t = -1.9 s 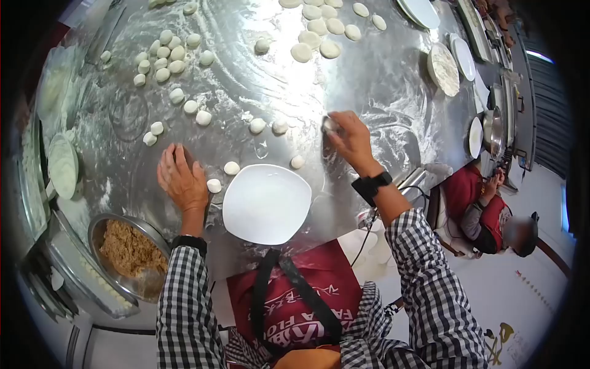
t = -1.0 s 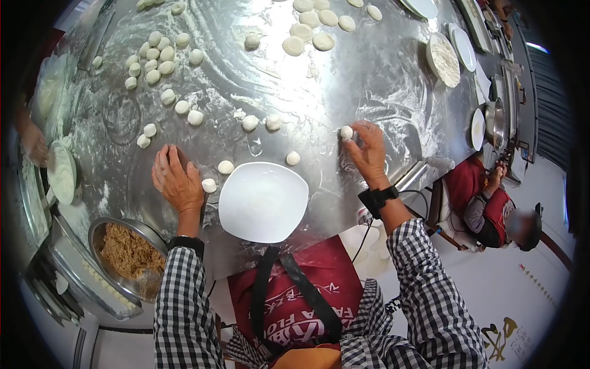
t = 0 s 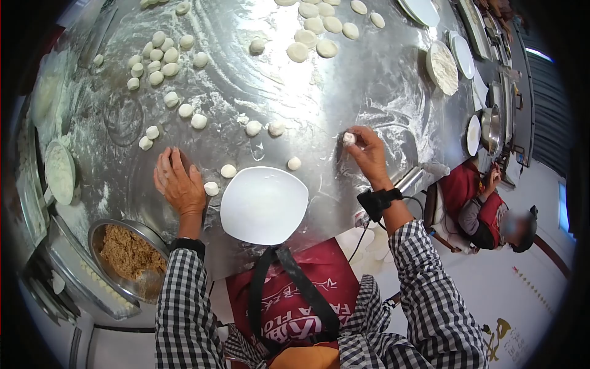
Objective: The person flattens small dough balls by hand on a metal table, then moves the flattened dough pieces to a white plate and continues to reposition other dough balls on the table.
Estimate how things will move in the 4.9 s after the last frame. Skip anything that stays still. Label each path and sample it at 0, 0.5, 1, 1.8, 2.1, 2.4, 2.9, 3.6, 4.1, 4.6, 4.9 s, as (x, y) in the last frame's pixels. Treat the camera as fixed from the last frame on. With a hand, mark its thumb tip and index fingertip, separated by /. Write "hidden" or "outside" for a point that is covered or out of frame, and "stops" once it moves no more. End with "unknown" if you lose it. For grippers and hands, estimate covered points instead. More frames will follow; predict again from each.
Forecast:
small dough ball: (349, 139) (343, 138) (342, 138) (341, 137) (346, 51) (349, 40) stops
small dough ball: (276, 128) (276, 128) (276, 128) (276, 128) (276, 128) (273, 127) (347, 137) hidden hidden (337, 137) (334, 94)
right hand: (345, 147)/(348, 132) (340, 145)/(344, 129) (325, 110)/(339, 88) (359, 121)/(351, 124) (335, 132)/(333, 114) (281, 137)/(269, 125) (348, 144)/(350, 130) (332, 132)/(338, 114) (310, 116)/(324, 90) (356, 116)/(347, 113) (334, 135)/(336, 117)

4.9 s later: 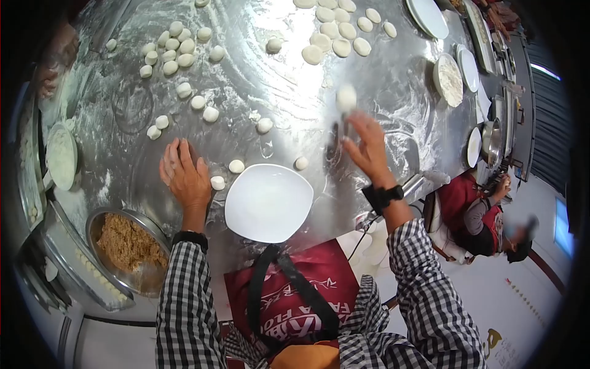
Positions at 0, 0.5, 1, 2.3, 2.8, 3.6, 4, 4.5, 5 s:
small dough ball: (346, 98) (350, 60) stops
small dough ball: (301, 163) (352, 140) (363, 141) (355, 104) (362, 77) stops
small dough ball: (265, 125) (265, 125) (265, 125) (265, 125) (295, 128) (339, 135) stops
right hand: (343, 138)/(346, 121) (352, 142)/(355, 134) (368, 116)/(370, 112) (355, 136)/(354, 121) (313, 132)/(308, 130) (339, 140)/(341, 128) (336, 113)/(343, 98) (317, 118)/(326, 90) (348, 135)/(343, 132)

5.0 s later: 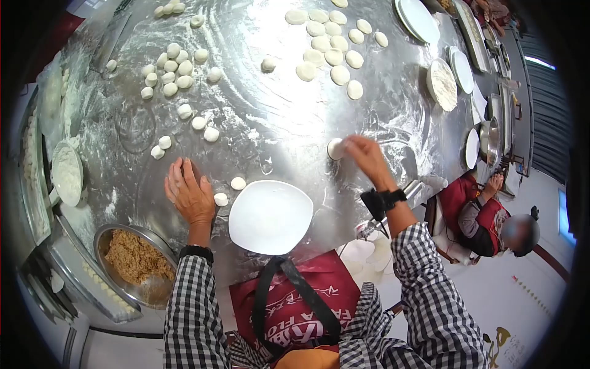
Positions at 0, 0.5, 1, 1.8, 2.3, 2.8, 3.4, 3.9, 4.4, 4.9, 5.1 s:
small dough ball: (336, 148) (330, 112) (323, 76) stops
small dough ball: (268, 65) (268, 65) (338, 136) (343, 153) hidden hidden (339, 85) stops
small dough ball: (214, 74) (214, 74) (214, 74) (214, 74) (214, 74) (214, 74) (214, 74) (274, 109) (329, 148) (329, 155) (328, 153)
right hand: (343, 148)/(338, 146) (284, 73)/(273, 57) (335, 143)/(336, 131) (343, 161)/(349, 147) (321, 134)/(332, 110) (331, 129)/(337, 112) (311, 113)/(309, 97) (234, 98)/(224, 91) (331, 155)/(331, 141) (326, 164)/(330, 149) (329, 161)/(330, 146)

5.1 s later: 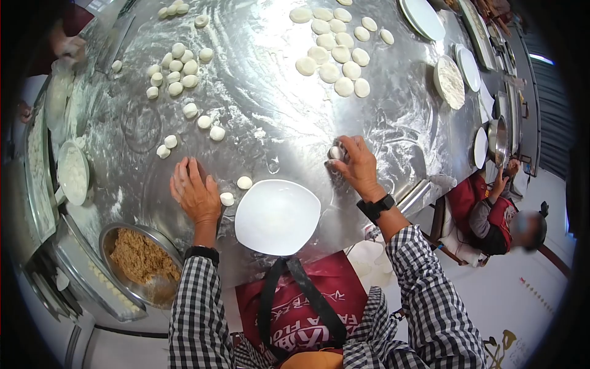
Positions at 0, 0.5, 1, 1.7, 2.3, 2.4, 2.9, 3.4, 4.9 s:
small dough ball: (336, 152) hidden hidden (294, 43) stops
small dough ball: (244, 183) (244, 183) (244, 183) (244, 183) (330, 122) (334, 140) hidden hidden (300, 61)
small dough ball: (227, 198) (227, 198) (227, 198) (227, 198) (227, 198) (227, 198) (227, 198) (227, 198) (306, 138)
right hand: (336, 161)/(338, 145) (312, 142)/(317, 115) (305, 138)/(308, 107) (292, 153)/(284, 132) (328, 125)/(325, 120) (333, 144)/(336, 138) (302, 138)/(303, 112) (296, 137)/(300, 108) (309, 141)/(312, 131)

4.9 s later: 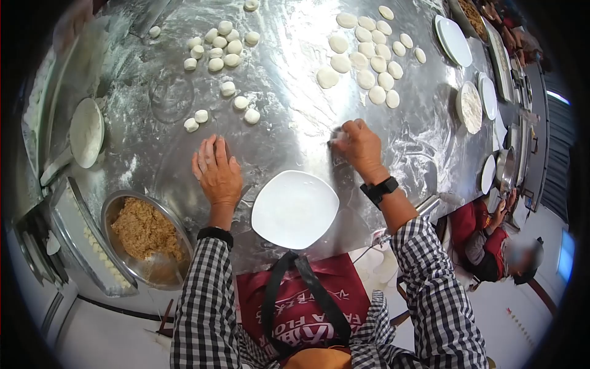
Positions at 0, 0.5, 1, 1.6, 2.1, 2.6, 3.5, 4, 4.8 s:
small dough ball: (338, 137) (337, 132) (339, 137) (340, 143) (378, 77) stops
bunch of dough balls: hidden hidden hidden hidden (290, 11) (290, 11) (319, 115) (308, 113) (308, 113)
right hand: (339, 140)/(343, 131) (334, 141)/(339, 125) (309, 135)/(314, 106) (342, 156)/(335, 159) (322, 110)/(318, 95) (327, 35)/(330, 22) (322, 130)/(320, 104) (351, 140)/(350, 125) (338, 119)/(344, 103)

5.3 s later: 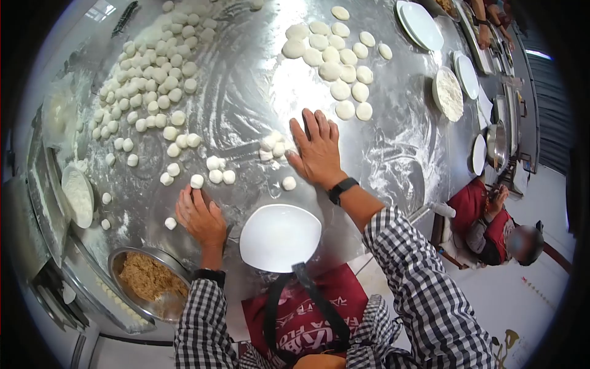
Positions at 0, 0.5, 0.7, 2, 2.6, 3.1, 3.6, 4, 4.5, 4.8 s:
bunch of dough balls: (272, 146) (272, 146) (272, 146) (279, 158) stops
small dough ball: hidden hidden hidden (289, 154) (310, 147) (327, 142) stops
right hand: (291, 153)/(295, 122) (340, 141)/(329, 130) (359, 119)/(336, 103) (289, 162)/(286, 141) (305, 151)/(303, 142) (331, 149)/(331, 139) (321, 151)/(325, 139) (301, 127)/(308, 103) (302, 127)/(306, 105) (341, 135)/(333, 143)

